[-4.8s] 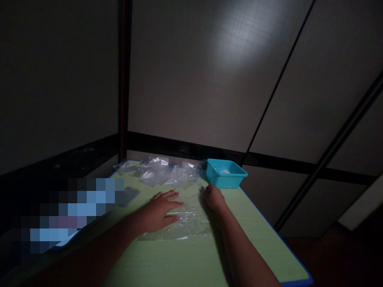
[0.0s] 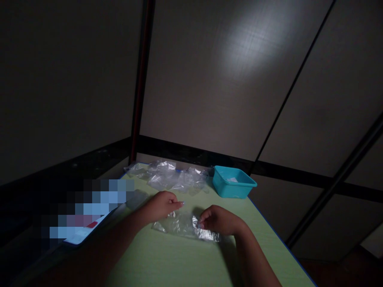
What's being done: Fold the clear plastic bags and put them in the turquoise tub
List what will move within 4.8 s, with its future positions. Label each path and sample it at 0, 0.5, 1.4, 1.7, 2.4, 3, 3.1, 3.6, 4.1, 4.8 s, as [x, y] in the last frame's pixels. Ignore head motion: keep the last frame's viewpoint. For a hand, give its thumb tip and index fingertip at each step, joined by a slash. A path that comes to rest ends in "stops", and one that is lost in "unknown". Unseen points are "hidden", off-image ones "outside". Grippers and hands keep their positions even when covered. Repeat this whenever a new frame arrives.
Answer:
clear plastic bag: [187, 224] [187, 226] [181, 224] [182, 224] [181, 225] [181, 223] [181, 224] [181, 223] [182, 223] [185, 214]
left hand: [184, 203]/[176, 210] [179, 212]/[173, 214] [177, 192]/[171, 205] [176, 192]/[172, 204] [176, 199]/[171, 207] [176, 213]/[171, 212] [175, 214]/[171, 211] [186, 211]/[188, 201] [187, 225]/[192, 206] [184, 218]/[180, 199]
right hand: [202, 228]/[200, 232] [196, 222]/[197, 222] [192, 215]/[191, 218] [192, 215]/[193, 218] [194, 216]/[194, 218] [195, 215]/[194, 217] [195, 214]/[193, 216] [193, 214]/[192, 216] [192, 213]/[191, 217] [209, 194]/[212, 206]

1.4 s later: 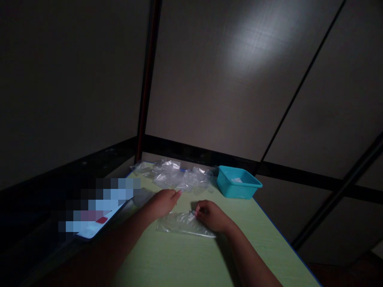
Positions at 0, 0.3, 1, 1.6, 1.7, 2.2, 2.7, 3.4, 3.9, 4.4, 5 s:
clear plastic bag: [186, 222] [187, 223] [186, 223] [186, 222] [186, 222] [186, 222] [187, 222] [190, 213] [191, 212] stops
left hand: [182, 191]/[177, 204] [181, 191]/[177, 203] [181, 198]/[176, 205] [181, 211]/[176, 210] [180, 212]/[177, 210] [191, 210]/[193, 200] [192, 224]/[197, 206] [189, 217]/[185, 198] [189, 217]/[185, 198] unknown
right hand: [197, 214]/[196, 217] [197, 214]/[198, 217] [199, 215]/[199, 217] [199, 214]/[199, 216] [199, 214]/[198, 215] [198, 213]/[197, 215] [197, 212]/[196, 216] [214, 194]/[217, 206] [212, 216]/[214, 212] [217, 218]/[218, 217] [218, 211]/[218, 211]

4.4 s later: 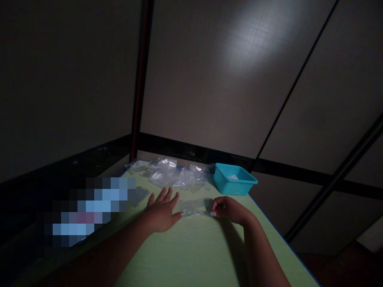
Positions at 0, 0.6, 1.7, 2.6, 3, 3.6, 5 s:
right hand: [213, 215]/[214, 214] [214, 208]/[215, 208] [215, 199]/[217, 201] [183, 214]/[181, 193] [185, 212]/[185, 196] [200, 201]/[202, 191] [195, 201]/[195, 190]

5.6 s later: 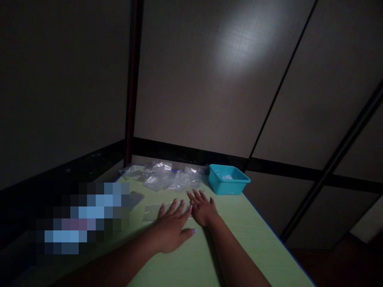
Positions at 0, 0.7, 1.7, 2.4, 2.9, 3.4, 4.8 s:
left hand: [195, 231]/[193, 207] [188, 222]/[182, 201] [188, 223]/[186, 204] [195, 236]/[193, 209] [190, 219]/[187, 195] [189, 217]/[190, 195] [161, 177]/[157, 195]

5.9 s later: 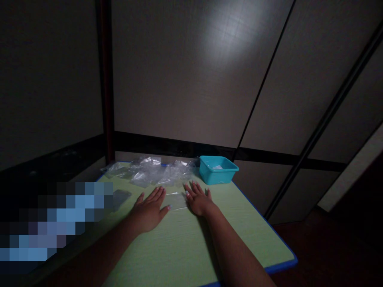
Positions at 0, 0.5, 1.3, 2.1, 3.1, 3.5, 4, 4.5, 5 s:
left hand: [169, 206]/[167, 191] [169, 206]/[167, 190] [176, 218]/[182, 203] [177, 229]/[183, 204] [178, 223]/[183, 201] [170, 207]/[172, 192] [169, 208]/[170, 194] unknown
right hand: [187, 193]/[186, 184] [193, 191]/[194, 182] [213, 172]/[201, 180] [197, 177]/[185, 195] [208, 173]/[194, 180] [174, 202]/[171, 189] [181, 199]/[180, 187] [192, 193]/[193, 183] [201, 179]/[199, 185]

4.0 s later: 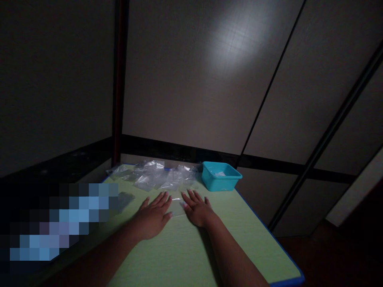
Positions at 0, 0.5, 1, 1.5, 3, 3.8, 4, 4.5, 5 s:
right hand: [184, 204]/[183, 193] [195, 199]/[196, 189] [204, 185]/[202, 191] [204, 193]/[208, 195] [185, 200]/[189, 189] [184, 201]/[187, 190] [183, 201]/[186, 190] [179, 203]/[181, 191] [175, 206]/[175, 192]

